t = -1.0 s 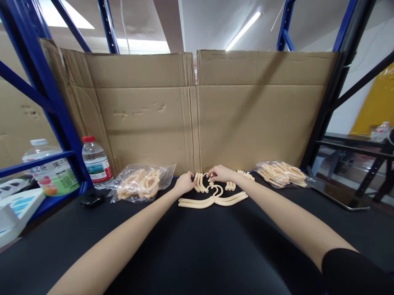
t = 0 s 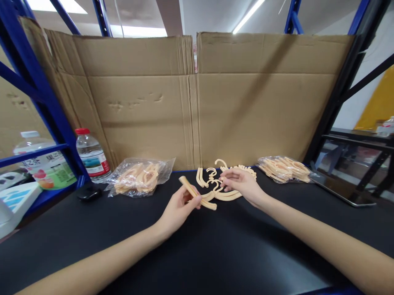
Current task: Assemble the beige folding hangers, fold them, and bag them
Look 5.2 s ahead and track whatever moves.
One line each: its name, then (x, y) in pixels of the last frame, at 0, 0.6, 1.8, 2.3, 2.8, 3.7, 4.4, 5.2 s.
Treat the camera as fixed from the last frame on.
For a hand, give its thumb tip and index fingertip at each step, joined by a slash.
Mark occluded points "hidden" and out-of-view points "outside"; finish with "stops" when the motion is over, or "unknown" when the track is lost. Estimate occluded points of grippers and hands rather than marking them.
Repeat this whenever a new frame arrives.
beige hanger arm: (197, 195) (191, 202) (195, 210) (193, 203) (194, 200) (189, 196) (189, 197) (190, 205)
beige hanger hook: (222, 164) (224, 185) (218, 186) (220, 190) (212, 188) (208, 185) (207, 189) (201, 203)
beige hanger arm: (226, 177) (226, 177) (226, 177) (226, 177) (226, 177) (228, 166) (224, 179) (217, 190)
left hand: (202, 195)/(199, 194) (207, 206)/(201, 204) (209, 213)/(206, 213) (209, 210)/(203, 208) (215, 212)/(208, 209) (212, 207)/(209, 206) (213, 211)/(209, 209) (215, 217)/(211, 214)
right hand: (222, 178)/(221, 177) (219, 197)/(221, 191) (213, 205)/(219, 206) (212, 205)/(217, 206) (213, 199)/(214, 201) (237, 161)/(234, 162) (217, 201)/(218, 194) (216, 213)/(211, 204)

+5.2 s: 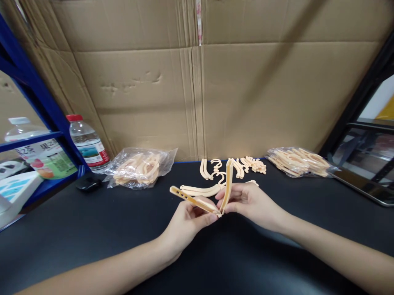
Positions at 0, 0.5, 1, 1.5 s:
beige hanger arm: (194, 202) (195, 196) (191, 195) (187, 186)
beige hanger hook: (207, 202) (218, 193) (215, 186) (224, 169)
beige hanger arm: (228, 187) (227, 190) (230, 184) (240, 189)
left hand: (223, 216)/(218, 212) (221, 214)/(216, 212) (219, 210)/(215, 205) (200, 191)/(195, 185)
right hand: (224, 211)/(218, 200) (222, 214)/(218, 207) (218, 209)/(218, 201) (253, 189)/(253, 185)

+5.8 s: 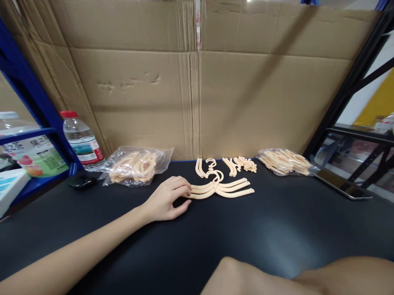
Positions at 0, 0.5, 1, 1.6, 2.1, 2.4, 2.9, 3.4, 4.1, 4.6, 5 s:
beige hanger arm: (198, 197) (198, 197) (198, 197) (183, 192) stops
beige hanger arm: (197, 168) (197, 168) (197, 168) (197, 168) (196, 165) (191, 159) (201, 187) (201, 190) (201, 194) (202, 195) (200, 190)
beige hanger hook: (211, 161) (211, 161) (211, 161) (210, 161) (210, 161) (220, 150) (237, 173) (231, 174) (229, 178) (232, 181) (231, 178)
left hand: (189, 200)/(191, 201) (188, 201)/(190, 201) (187, 193)/(190, 193) (197, 165)/(194, 162) (198, 165)/(195, 162) (194, 161)/(192, 158) (205, 190)/(206, 190) (207, 197)/(208, 192) (209, 200)/(211, 197) (210, 202)/(208, 197) (210, 194)/(204, 182)

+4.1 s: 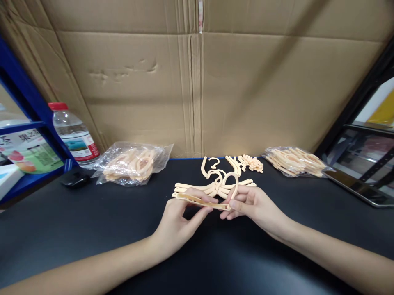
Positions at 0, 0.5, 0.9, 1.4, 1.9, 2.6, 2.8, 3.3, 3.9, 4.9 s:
beige hanger arm: (201, 202) (201, 203) (199, 196) (194, 195) (190, 194) (189, 196) (188, 198) (186, 196) (192, 205) (187, 199)
beige hanger hook: (235, 182) (238, 186) (236, 182) (210, 187) (215, 184) (215, 185) (215, 189) (213, 188) (208, 206) (217, 194)
beige hanger arm: (233, 164) (233, 164) (233, 164) (233, 164) (233, 164) (229, 162) (225, 181) (219, 186) (236, 189) (234, 193)
left hand: (210, 207)/(212, 204) (212, 210)/(209, 204) (211, 200)/(205, 185) (220, 208)/(215, 206) (217, 208)/(216, 207) (220, 211)/(214, 205) (221, 212)/(215, 207) (217, 210)/(214, 205) (225, 221)/(221, 219) (220, 214)/(215, 212)
right hand: (225, 202)/(226, 204) (226, 204)/(228, 206) (227, 201)/(224, 202) (237, 181)/(231, 177) (234, 175)/(229, 176) (244, 172)/(240, 170) (238, 182)/(235, 177) (227, 211)/(226, 204) (226, 210)/(226, 211) (217, 222)/(221, 215)

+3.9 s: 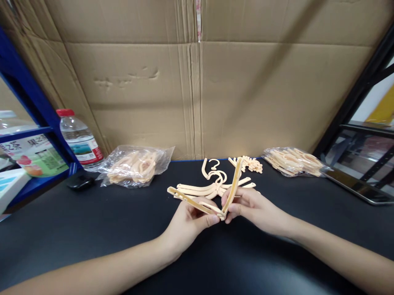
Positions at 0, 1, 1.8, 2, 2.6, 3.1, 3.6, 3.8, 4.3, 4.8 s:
beige hanger arm: (193, 203) (189, 197) (185, 184) (187, 193) (199, 206) (200, 199) (200, 200) stops
beige hanger hook: (209, 204) (217, 193) (218, 167) (220, 176) (219, 178) stops
beige hanger arm: (235, 187) (233, 192) (236, 192) (236, 202) (238, 204) (238, 196) stops
left hand: (224, 217)/(221, 216) (220, 211)/(215, 210) (190, 187)/(187, 185) (188, 198)/(189, 191) (189, 204)/(191, 205) (188, 196)/(191, 198) (190, 199)/(191, 199) (190, 200)/(192, 199) (186, 196)/(181, 202) (186, 197)/(180, 203)
right hand: (225, 207)/(225, 208) (217, 218)/(221, 212) (249, 193)/(251, 188) (254, 203)/(256, 197) (254, 204)/(256, 200) (255, 194)/(256, 191) (258, 194)/(259, 191) (262, 196)/(264, 193) (274, 223)/(273, 213) (278, 217)/(276, 216)

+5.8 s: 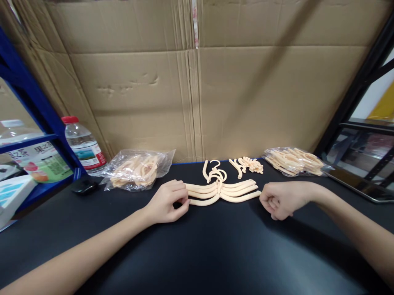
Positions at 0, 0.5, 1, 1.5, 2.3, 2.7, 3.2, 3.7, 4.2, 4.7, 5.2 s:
beige hanger arm: (204, 170) (204, 170) (204, 170) (204, 170) (203, 173) (201, 169) (197, 184) (200, 195) (199, 201) (201, 203) (201, 208)
beige hanger hook: (216, 164) (216, 164) (216, 164) (216, 164) (213, 163) (215, 158) (244, 173) (229, 175) (236, 177) (231, 179) (231, 183)
left hand: (188, 199)/(182, 208) (188, 199)/(182, 207) (188, 196)/(180, 206) (189, 185)/(188, 188) (205, 168)/(202, 164) (206, 167)/(203, 163) (202, 181)/(199, 182) (209, 200)/(198, 190) (211, 205)/(207, 203) (210, 206)/(209, 205) (213, 209)/(209, 209)
right hand: (279, 217)/(277, 216) (280, 217)/(277, 215) (280, 217)/(277, 216) (253, 187)/(265, 191) (212, 169)/(212, 166) (216, 158)/(214, 160) (241, 173)/(233, 173) (231, 195)/(234, 180) (229, 197)/(230, 198) (227, 198)/(226, 201) (225, 201)/(229, 204)

